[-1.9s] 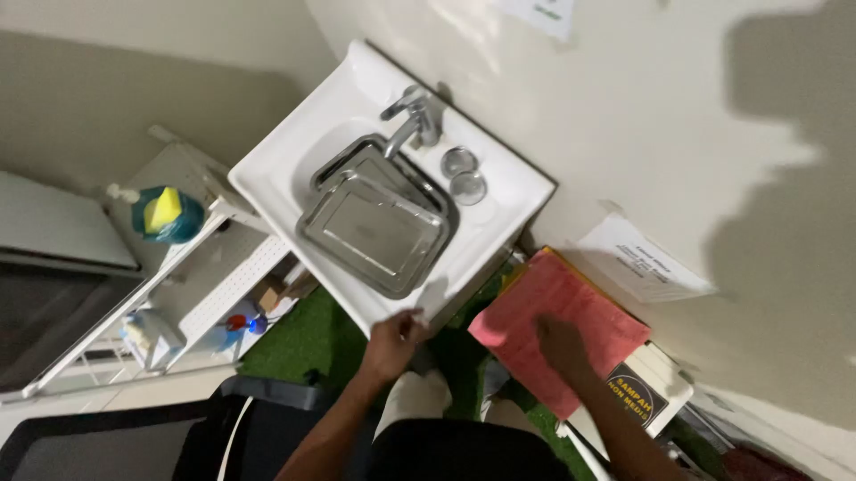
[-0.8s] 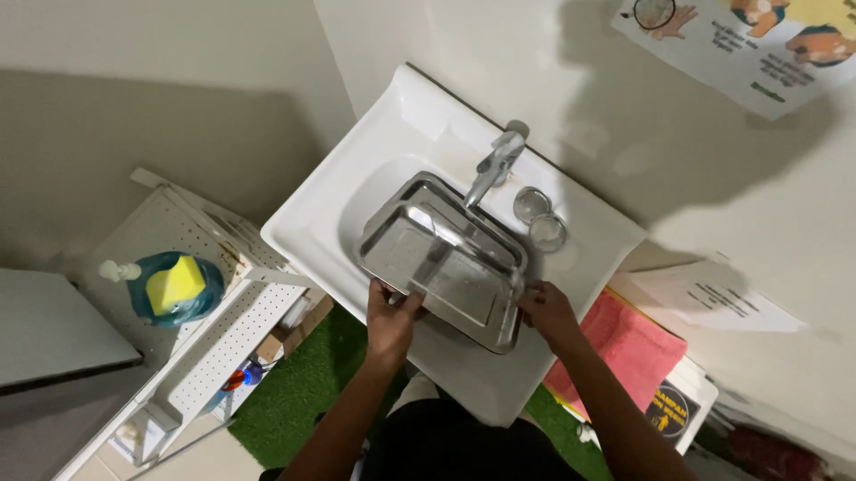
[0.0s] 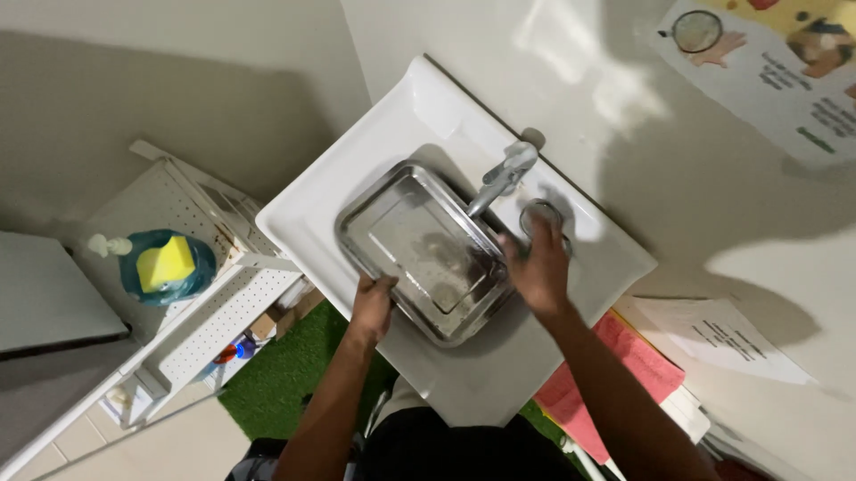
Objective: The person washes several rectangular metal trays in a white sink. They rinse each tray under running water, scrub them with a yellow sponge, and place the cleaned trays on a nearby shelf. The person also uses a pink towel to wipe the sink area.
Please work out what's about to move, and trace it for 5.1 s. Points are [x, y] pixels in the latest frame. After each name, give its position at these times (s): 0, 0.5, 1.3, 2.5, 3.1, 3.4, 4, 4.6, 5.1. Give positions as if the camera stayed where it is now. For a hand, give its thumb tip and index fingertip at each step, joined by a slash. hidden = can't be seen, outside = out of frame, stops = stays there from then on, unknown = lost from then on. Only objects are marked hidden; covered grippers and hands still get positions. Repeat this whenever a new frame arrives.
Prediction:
rectangular metal tray: [421, 254] [428, 246] [443, 259] [451, 297] [469, 310] [469, 310] [472, 323] [469, 352] [469, 352]
teal soap dispenser with yellow sponge: [167, 266] [167, 266] [167, 266] [167, 266] [167, 266] [167, 266] [174, 274] [163, 275] [380, 312]
left hand: [394, 282]/[378, 257] [396, 262]/[392, 243] [399, 267]/[400, 252] [418, 297]/[393, 282] [441, 340]/[409, 309] [407, 338]/[410, 335] [196, 294]/[205, 293] [178, 295]/[161, 293] [366, 336]/[345, 298]
right hand: [503, 241]/[527, 216] [499, 179]/[500, 168] [493, 172]/[496, 163] [526, 295]/[519, 286] [544, 294]/[538, 279] [539, 292]/[535, 276] [530, 307]/[539, 297] [403, 296]/[406, 281] [441, 312]/[443, 280]

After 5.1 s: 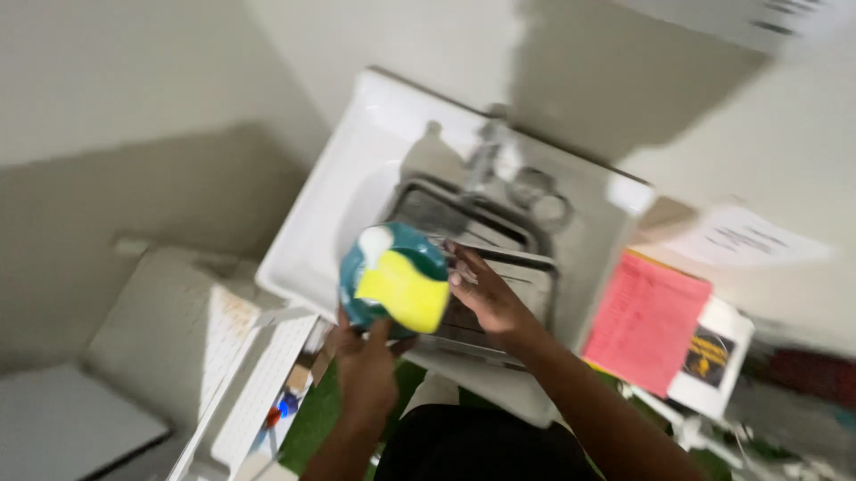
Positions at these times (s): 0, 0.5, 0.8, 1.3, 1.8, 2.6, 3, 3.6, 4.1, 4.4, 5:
pink towel: [647, 321] [647, 321] [647, 321] [680, 344] [669, 322] [780, 370] [586, 317] [141, 283] [190, 303] [194, 295] [200, 309]
teal soap dispenser with yellow sponge: [396, 282] [743, 375] [795, 419] [751, 373] stops
left hand: [388, 317]/[358, 288] [770, 420]/[723, 365] [833, 458]/[792, 411] [734, 430]/[717, 420] [635, 340]/[618, 327] [684, 333]/[663, 326] [492, 307]/[494, 290] [50, 379]/[28, 383] [212, 292]/[173, 291] [222, 298]/[176, 301] [207, 267]/[156, 258]
right hand: [454, 273]/[449, 245] outside/[834, 371] outside [829, 377]/[829, 361] [810, 367]/[829, 364] [846, 374]/[845, 362] [714, 238]/[694, 240] [167, 205]/[157, 189] [228, 279]/[203, 264] [235, 294]/[197, 277] [255, 328]/[225, 301]

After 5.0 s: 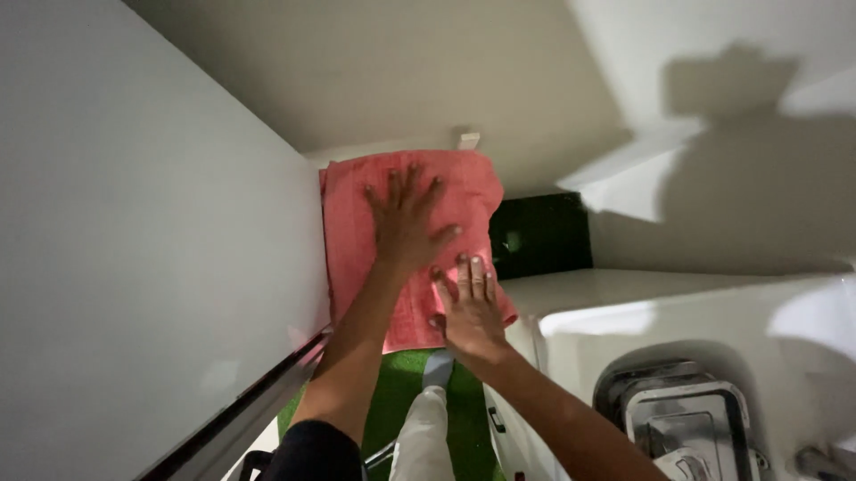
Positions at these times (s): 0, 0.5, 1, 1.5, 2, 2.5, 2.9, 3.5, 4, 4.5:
rectangular metal tray: [682, 468] [682, 468] [682, 468] outside outside outside outside outside outside outside
left hand: [460, 230]/[439, 178] [484, 247]/[467, 199] [516, 314]/[507, 274] outside [597, 476]/[594, 457] outside outside outside [645, 462]/[630, 466] outside/[629, 469]
right hand: [432, 316]/[438, 269] [425, 410]/[412, 385] outside outside outside outside outside outside outside outside

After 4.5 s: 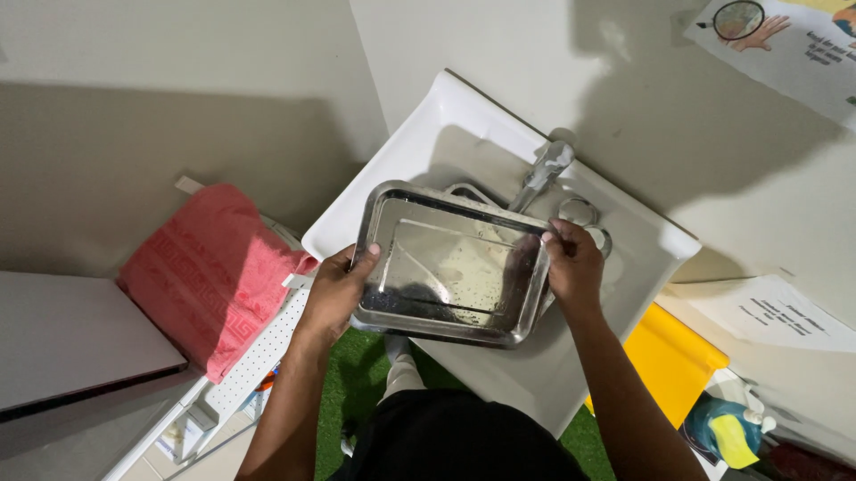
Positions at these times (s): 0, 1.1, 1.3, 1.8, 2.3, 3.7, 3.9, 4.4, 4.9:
rectangular metal tray: [451, 265] [225, 271] [221, 272] [345, 273] [473, 282] [220, 280] [206, 274] [211, 288] [211, 288]
rectangular metal tray: [468, 195] [468, 195] [468, 195] [468, 195] [468, 195] [468, 195] [468, 195] [507, 260] [504, 271]
left hand: [375, 247]/[385, 254] [252, 344]/[238, 335] [251, 342]/[237, 335] [262, 295]/[255, 284] [408, 308]/[408, 303] [228, 322]/[199, 338] [230, 319]/[201, 337] [443, 244]/[435, 224] [415, 245]/[412, 237]
right hand: [548, 235]/[554, 224] [302, 279]/[303, 268] [293, 277]/[293, 266] [437, 248]/[425, 237] [556, 261]/[555, 259] [520, 277]/[525, 275] [508, 277]/[512, 272] [543, 280]/[551, 276] [551, 303]/[574, 297]

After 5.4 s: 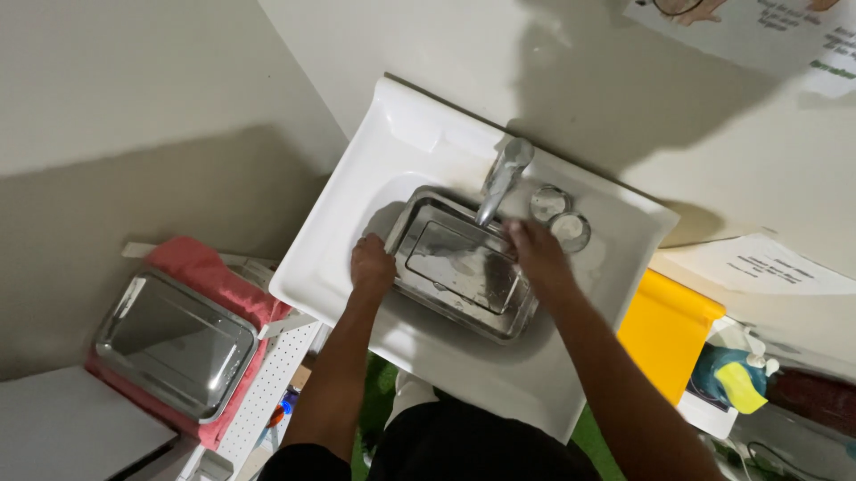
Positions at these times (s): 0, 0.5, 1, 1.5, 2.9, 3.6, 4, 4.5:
rectangular metal tray: [463, 265] [465, 266] [473, 273] [474, 276] [496, 258] [473, 258] [454, 266] [463, 265]
left hand: [391, 260]/[380, 249] [393, 260]/[379, 251] [395, 272]/[386, 270] [387, 281]/[386, 252] [408, 239]/[401, 221] [385, 264]/[374, 242] [373, 280]/[358, 259] [373, 260]/[366, 253]
right hand: [514, 228]/[508, 229] [491, 260]/[497, 248] [532, 292]/[555, 290] [530, 292]/[550, 292] [550, 290]/[558, 293] [541, 270]/[549, 271] [520, 268]/[526, 263] [527, 278]/[538, 282]

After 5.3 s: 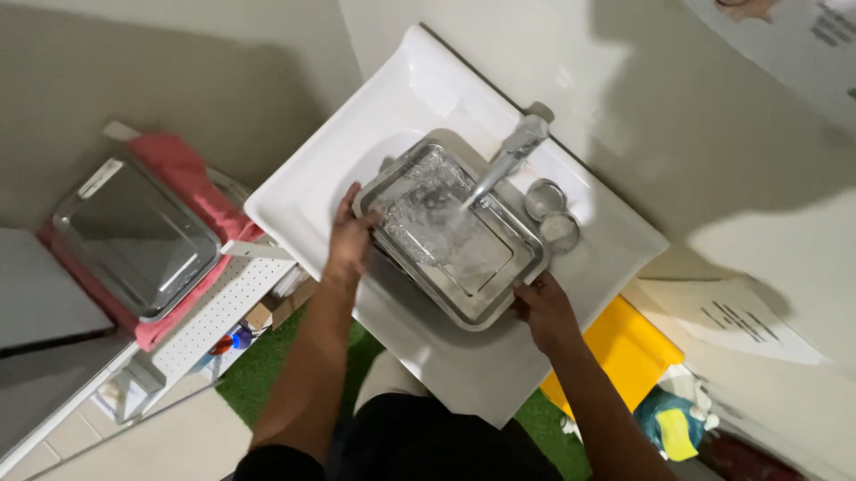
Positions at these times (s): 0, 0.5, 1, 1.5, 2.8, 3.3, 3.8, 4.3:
rectangular metal tray: [452, 234] [452, 210] [445, 215] [445, 247] [470, 214] [478, 209] [475, 200] [459, 192]
left hand: [378, 210]/[365, 190] [445, 265]/[433, 260] [464, 271]/[447, 252] [430, 268]/[439, 246] [426, 233]/[400, 231] [426, 232]/[405, 224] [437, 241]/[411, 221] [424, 237]/[402, 217]
right hand: [517, 282]/[521, 277] [527, 245]/[533, 230] [524, 224]/[516, 205] [496, 264]/[473, 239] [544, 212]/[531, 199] [551, 207]/[536, 192] [553, 203]/[536, 186] [539, 192]/[527, 180]

